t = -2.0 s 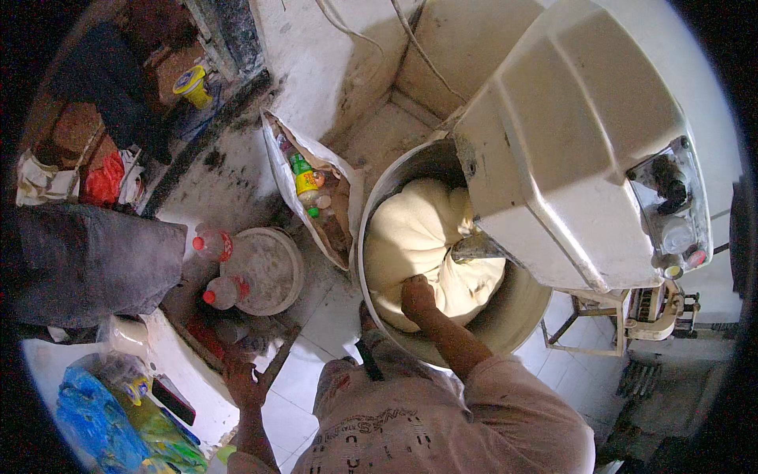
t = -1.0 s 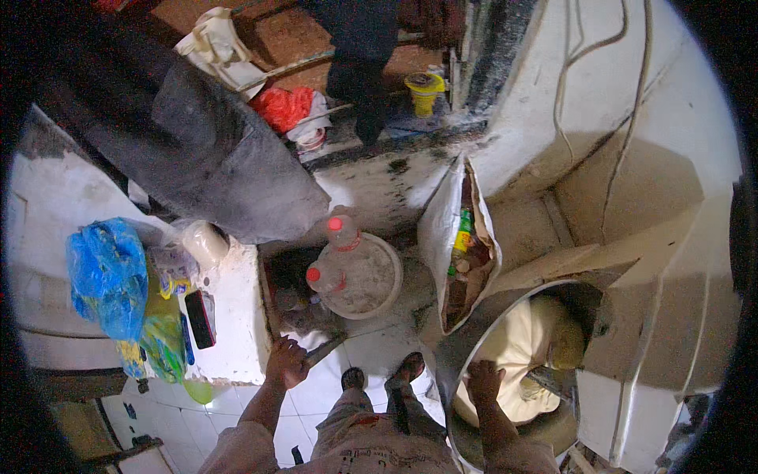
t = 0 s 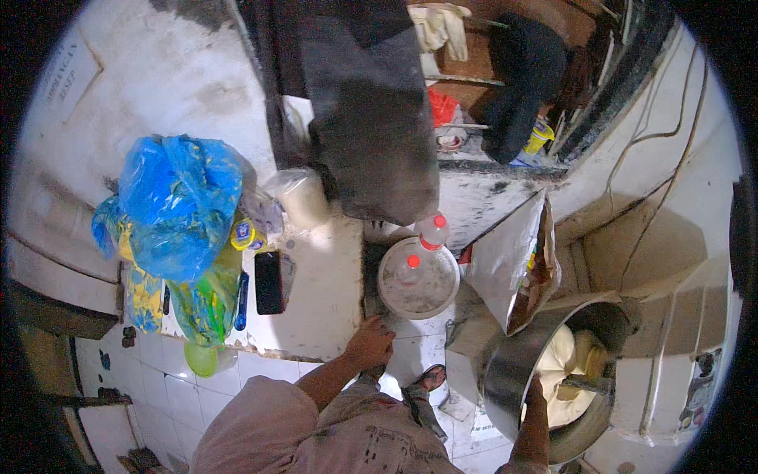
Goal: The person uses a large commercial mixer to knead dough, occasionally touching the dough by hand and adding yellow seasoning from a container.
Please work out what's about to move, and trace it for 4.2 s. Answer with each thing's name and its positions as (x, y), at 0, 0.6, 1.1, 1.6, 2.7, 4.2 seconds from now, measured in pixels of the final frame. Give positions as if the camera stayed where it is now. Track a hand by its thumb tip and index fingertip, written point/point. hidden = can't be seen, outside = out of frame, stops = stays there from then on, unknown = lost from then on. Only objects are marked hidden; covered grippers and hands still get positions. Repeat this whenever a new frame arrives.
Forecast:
large mass of pale dough: (561, 374) (555, 382) (537, 376) (530, 375) (557, 375) (542, 374)
left hand: (388, 349)/(385, 340) (388, 347)/(393, 327) (362, 316)/(356, 293) (360, 316)/(359, 294) (372, 326)/(366, 301) (365, 326)/(363, 302)
right hand: (522, 374)/(531, 363) (530, 420)/(541, 403) (494, 383)/(513, 377) (503, 428)/(508, 423) (506, 424)/(506, 416) (510, 415)/(519, 413)

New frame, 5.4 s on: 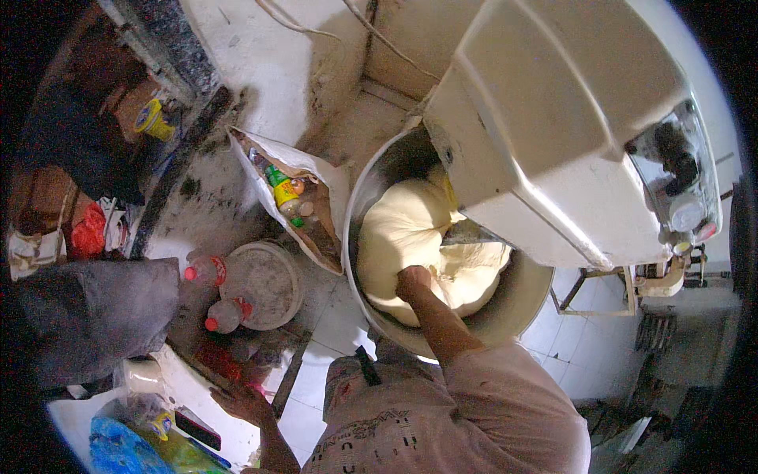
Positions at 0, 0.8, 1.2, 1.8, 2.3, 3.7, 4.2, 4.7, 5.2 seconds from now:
left hand: (238, 385)/(221, 381) (240, 379)/(228, 374) (241, 378)/(221, 376) (241, 386)/(221, 378) (245, 377)/(222, 373) (243, 382)/(224, 378) (243, 378)/(221, 376) (251, 375)/(230, 370) (247, 372)/(233, 368)
right hand: (401, 287)/(407, 283) (430, 264)/(437, 253) (437, 295)/(445, 283) (388, 295)/(400, 282) (449, 294)/(450, 287) (446, 298)/(451, 293) (412, 298)/(426, 291) (455, 307)/(464, 297) (511, 342)/(520, 328)

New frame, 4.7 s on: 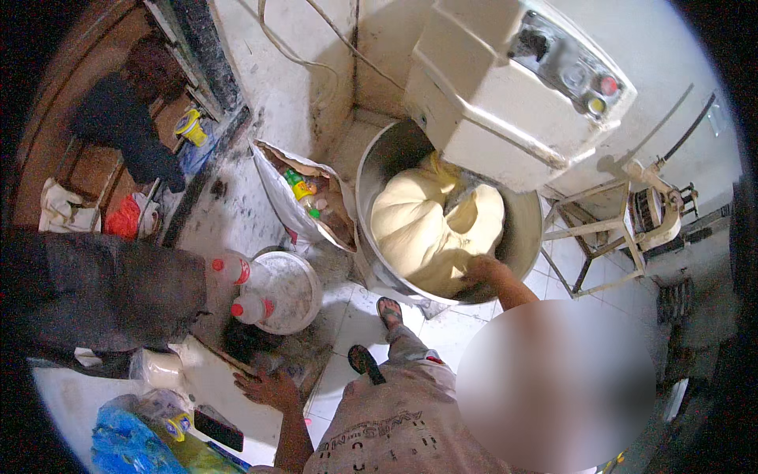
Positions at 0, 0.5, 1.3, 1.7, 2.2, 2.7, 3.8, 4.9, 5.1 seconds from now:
left hand: (274, 371)/(254, 366) (271, 367)/(256, 363) (265, 365)/(251, 361) (242, 355)/(223, 358) (234, 353)/(218, 355) (233, 357)/(219, 359) (235, 361)/(216, 355) (243, 351)/(231, 349) (237, 350)/(225, 350)
right hand: (461, 276)/(467, 268) (513, 274)/(516, 257) (513, 380)/(516, 373) (506, 433)/(507, 431) (492, 453)/(491, 452) (485, 451)/(483, 451) (444, 471)/(442, 470) outside outside

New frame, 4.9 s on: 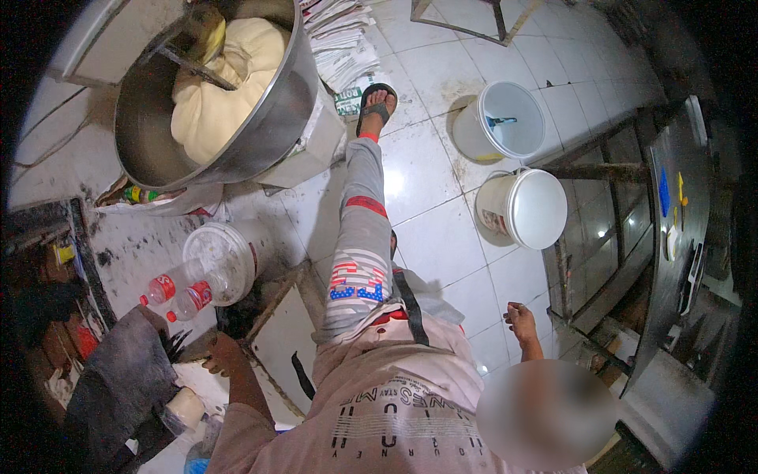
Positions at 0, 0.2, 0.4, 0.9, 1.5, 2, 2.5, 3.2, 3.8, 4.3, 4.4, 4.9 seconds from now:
large mass of pale dough: (225, 92) (225, 92) (225, 92) (225, 92) (225, 92) (225, 92) (229, 100) (261, 108) (236, 107) (262, 102) (256, 104) (215, 102)
left hand: (219, 338)/(213, 345) (214, 342)/(209, 350) (212, 344)/(207, 355) (220, 337)/(205, 356) (227, 338)/(215, 345) (227, 331)/(219, 342) (221, 343)/(206, 359) (231, 349)/(222, 353) (230, 346)/(222, 352) (225, 345)/(215, 350) (226, 345)/(214, 352) (237, 350)/(219, 361)
right hand: (509, 308)/(509, 307) (504, 313)/(503, 313) (504, 306)/(503, 307) (492, 275)/(493, 273) (472, 233)/(477, 231) (257, 107)/(256, 88) (212, 145)/(219, 113) (300, 120)/(303, 116) (232, 162)/(220, 122) (286, 124)/(289, 123) (293, 116)/(297, 112) (195, 144)/(184, 119)

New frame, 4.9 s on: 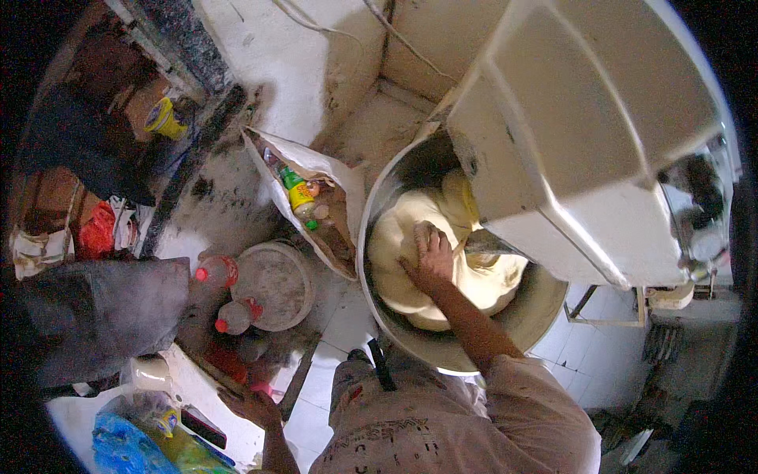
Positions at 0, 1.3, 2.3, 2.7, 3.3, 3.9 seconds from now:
left hand: (253, 391)/(229, 384) (265, 379)/(246, 372) (309, 470)/(304, 465) outside/(314, 471) (335, 472)/(334, 469) (352, 469)/(351, 466)
right hand: (400, 263)/(414, 232) (441, 285)/(435, 269) (193, 439)/(183, 436) (195, 424)/(186, 419) (194, 436)/(187, 432) (186, 430)/(179, 425)

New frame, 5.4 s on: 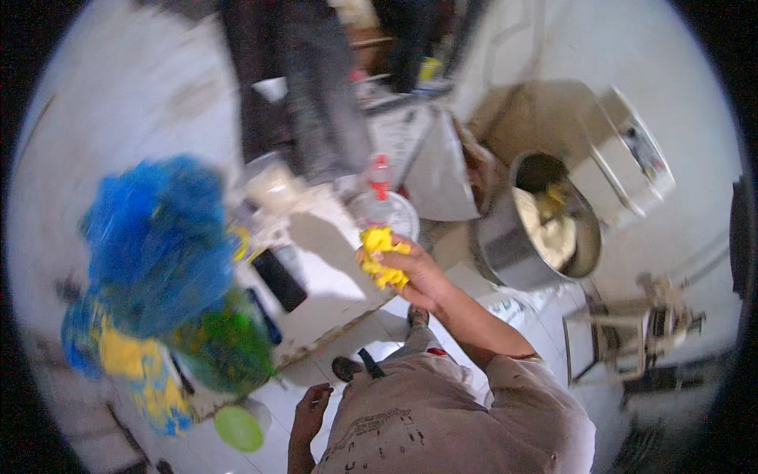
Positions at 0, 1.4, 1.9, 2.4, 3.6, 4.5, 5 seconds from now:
left hand: (327, 394)/(328, 388) (330, 281)/(306, 276) (324, 289)/(303, 282) (333, 280)/(310, 274) (329, 282)/(308, 277) (319, 291)/(302, 283) (333, 281)/(315, 270)
right hand: (383, 257)/(372, 239) (485, 221)/(471, 222) (489, 207)/(474, 206) (494, 199)/(477, 197) (492, 212)/(476, 209) (505, 181)/(491, 171) (506, 248)/(492, 255)

